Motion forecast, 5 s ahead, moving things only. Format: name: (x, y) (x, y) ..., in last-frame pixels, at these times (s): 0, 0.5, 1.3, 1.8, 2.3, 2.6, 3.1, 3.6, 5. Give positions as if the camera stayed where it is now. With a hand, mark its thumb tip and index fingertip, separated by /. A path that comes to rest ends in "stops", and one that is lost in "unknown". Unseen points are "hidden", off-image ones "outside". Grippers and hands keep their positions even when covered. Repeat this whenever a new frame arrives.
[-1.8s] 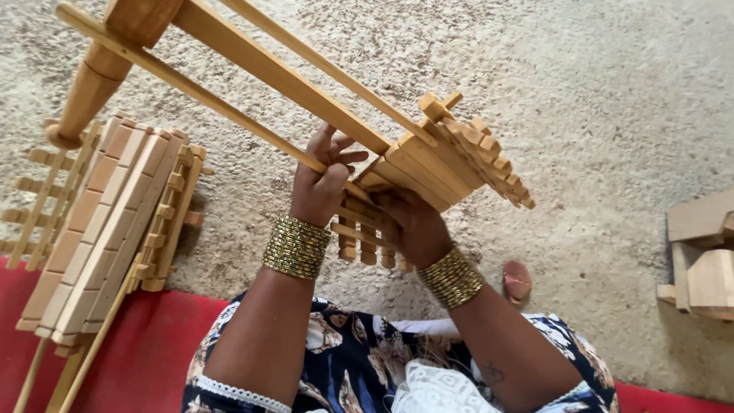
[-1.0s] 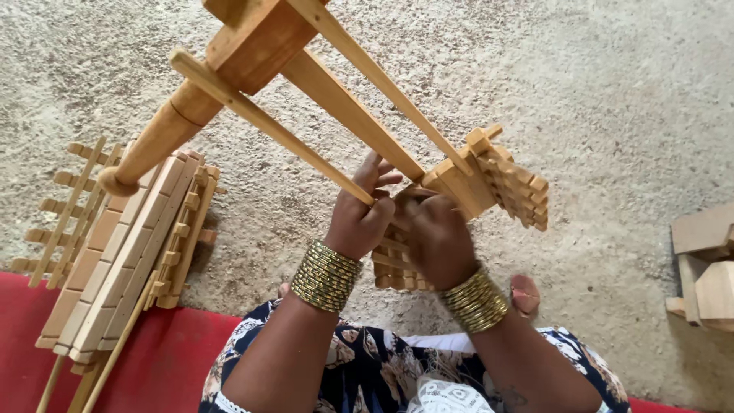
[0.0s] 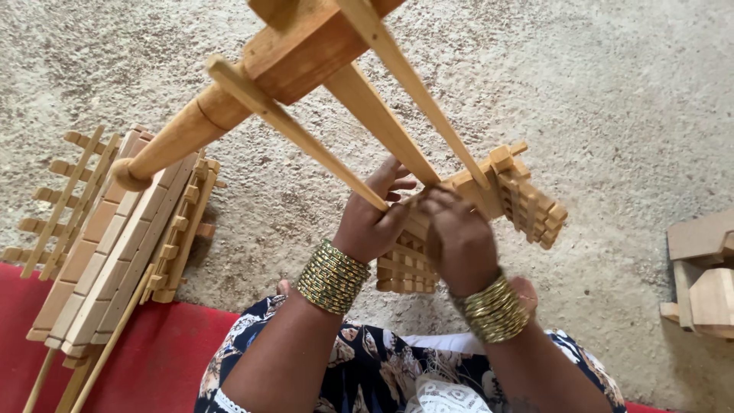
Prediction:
wooden toy cart with yoke and lattice sides: (421, 170) (418, 170) (405, 178) (407, 176) (420, 184) (429, 181) (409, 172) stops
small folded piece of sandpaper: (427, 198) (424, 198) (514, 205) (512, 182) (524, 175) (535, 176) (540, 176) (568, 174) (525, 188)
left hand: (402, 203)/(401, 148) (396, 203)/(398, 151) (397, 194)/(397, 166) (377, 187)/(383, 159) (391, 195)/(405, 166) (402, 200)/(413, 162) (377, 191)/(386, 156) (372, 194)/(383, 163) (371, 194)/(383, 158)
right hand: (428, 204)/(420, 200) (427, 207)/(421, 198) (532, 216)/(517, 200) (539, 183)/(517, 187) (555, 182)/(525, 169) (568, 186)/(538, 166) (562, 175)/(543, 171) (559, 164)/(552, 159) (532, 192)/(518, 184)

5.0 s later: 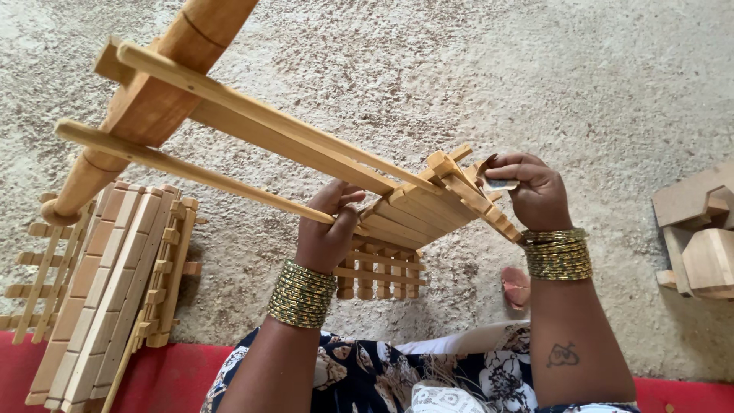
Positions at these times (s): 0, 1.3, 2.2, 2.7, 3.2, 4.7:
wooden toy cart with yoke and lattice sides: (378, 185) (362, 183) (362, 185) (364, 186) (359, 184) (356, 176)
small folded piece of sandpaper: (497, 178) (491, 172) (499, 180) (482, 190) (489, 156) (535, 144)
left hand: (346, 208)/(352, 172) (332, 207)/(342, 173) (329, 208)/(338, 173) (331, 208)/(339, 171) (328, 207)/(337, 170) (324, 203)/(325, 160)
right hand: (505, 181)/(489, 176) (501, 171)/(491, 174) (516, 188)/(497, 178) (482, 191)/(473, 195) (501, 161)/(495, 154) (535, 165)/(535, 159)

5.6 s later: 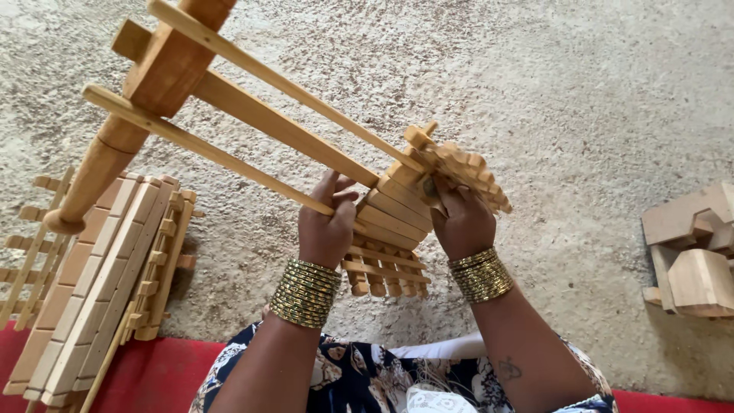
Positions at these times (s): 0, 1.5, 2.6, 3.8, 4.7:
wooden toy cart with yoke and lattice sides: (362, 176) (339, 173) (341, 174) (333, 174) (324, 190)
small folded piece of sandpaper: (429, 189) (420, 244) hidden (390, 236) (402, 261)
left hand: (343, 204)/(338, 161) (324, 197)/(315, 159) (326, 202)/(319, 161) (336, 200)/(320, 170) (356, 207)/(345, 187)
right hand: (434, 193)/(438, 177) (422, 242)/(415, 247) (378, 256)/(367, 245) (397, 249)/(382, 244) (409, 263)/(401, 252)

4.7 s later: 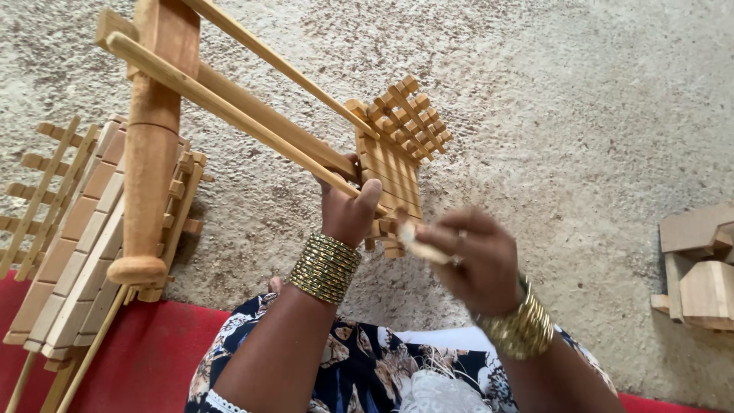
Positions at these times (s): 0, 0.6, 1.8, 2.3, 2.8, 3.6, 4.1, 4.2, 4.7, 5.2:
wooden toy cart with yoke and lattice sides: (341, 163) (333, 163) (306, 176) (321, 171) (332, 172) (336, 169) (324, 172) stops
small folded piece of sandpaper: (420, 243) (426, 235) (420, 218) (400, 236) (391, 253) (402, 252) (426, 237) (427, 232) stops
left hand: (373, 184)/(362, 162) (365, 173)/(340, 160) (331, 172)/(334, 175) (351, 172)/(348, 165) (362, 175)/(358, 165) (368, 178)/(370, 168) (352, 173)/(341, 163) (348, 171)/(340, 162) (350, 176)/(353, 172) (354, 179)/(357, 177)
right hand: (426, 247)/(419, 235) (431, 253)/(417, 230) (424, 235)/(419, 211) (391, 240)/(399, 221) (388, 251)/(389, 233) (394, 246)/(408, 245) (412, 228)/(426, 230) (420, 225)/(430, 222) (416, 219)/(422, 215) (415, 227)/(415, 219)

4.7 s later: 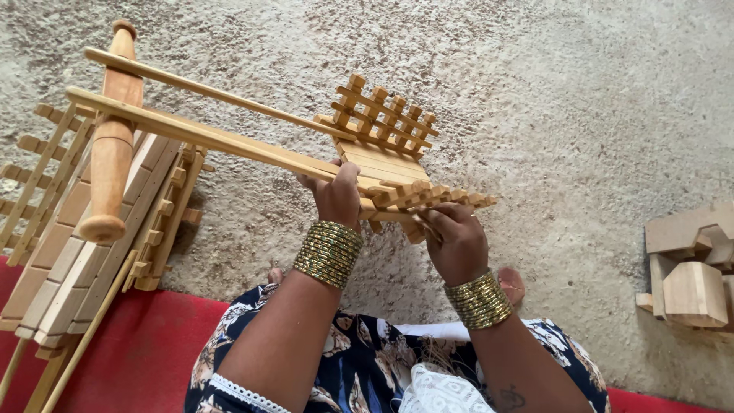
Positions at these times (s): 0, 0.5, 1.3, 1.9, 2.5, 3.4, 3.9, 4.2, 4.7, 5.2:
small folded piece of sandpaper: (425, 226) (423, 227) (416, 226) (424, 231) (412, 229) (411, 234) (445, 219) (417, 219) (467, 218) (458, 219)
left hand: (353, 172)/(356, 169) (357, 175)/(359, 173) (363, 172)/(356, 162) (362, 176)/(364, 173) (363, 170)/(350, 161) (357, 172)/(345, 161) (352, 168)/(354, 169) (347, 165)/(340, 160) (342, 170)/(335, 167) (341, 171)/(306, 170)
right hand: (416, 215)/(422, 211) (415, 222)/(414, 215) (410, 225)/(417, 223) (419, 228)/(423, 227) (406, 231)/(412, 223) (405, 229)/(407, 223) (444, 217)/(445, 215) (422, 224)/(425, 218) (469, 214)/(468, 211) (445, 211)/(447, 207)

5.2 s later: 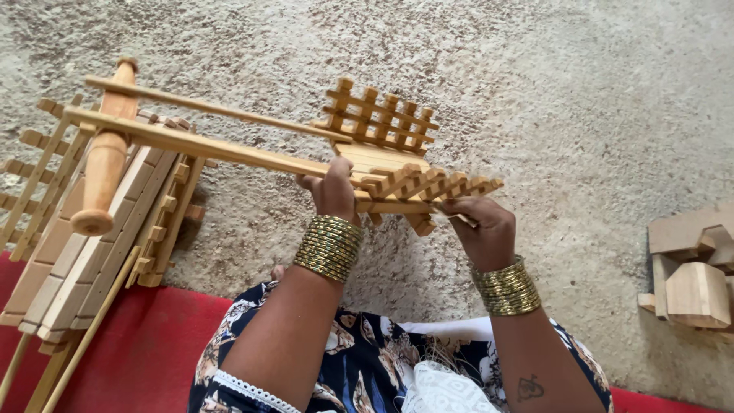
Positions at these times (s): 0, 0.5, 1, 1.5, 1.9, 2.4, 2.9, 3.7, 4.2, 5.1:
wooden toy cart with yoke and lattice sides: (315, 169) (318, 170) (320, 165) (334, 169) (343, 167) (343, 167) (343, 168) (340, 165) (339, 167) (357, 193)
small folded piece of sandpaper: (461, 217) (461, 208) (431, 221) (398, 245) (401, 235) (398, 234) (404, 233) (425, 227) (422, 230) (531, 297)
left hand: (346, 168)/(311, 167) (350, 168)/(338, 167) (348, 163)/(348, 159) (363, 171)/(361, 166) (370, 170)/(367, 161) (372, 172)/(374, 167) (369, 175)/(368, 172) (368, 167)/(357, 154) (372, 165)/(369, 165) (389, 204)/(361, 160)
right hand: (448, 209)/(449, 204) (464, 203)/(463, 202) (433, 227)/(429, 210) (397, 237)/(396, 236) (401, 236)/(401, 223) (405, 238)/(406, 228) (406, 234)/(410, 228) (422, 226)/(424, 221) (421, 227)/(420, 223) (512, 298)/(516, 293)

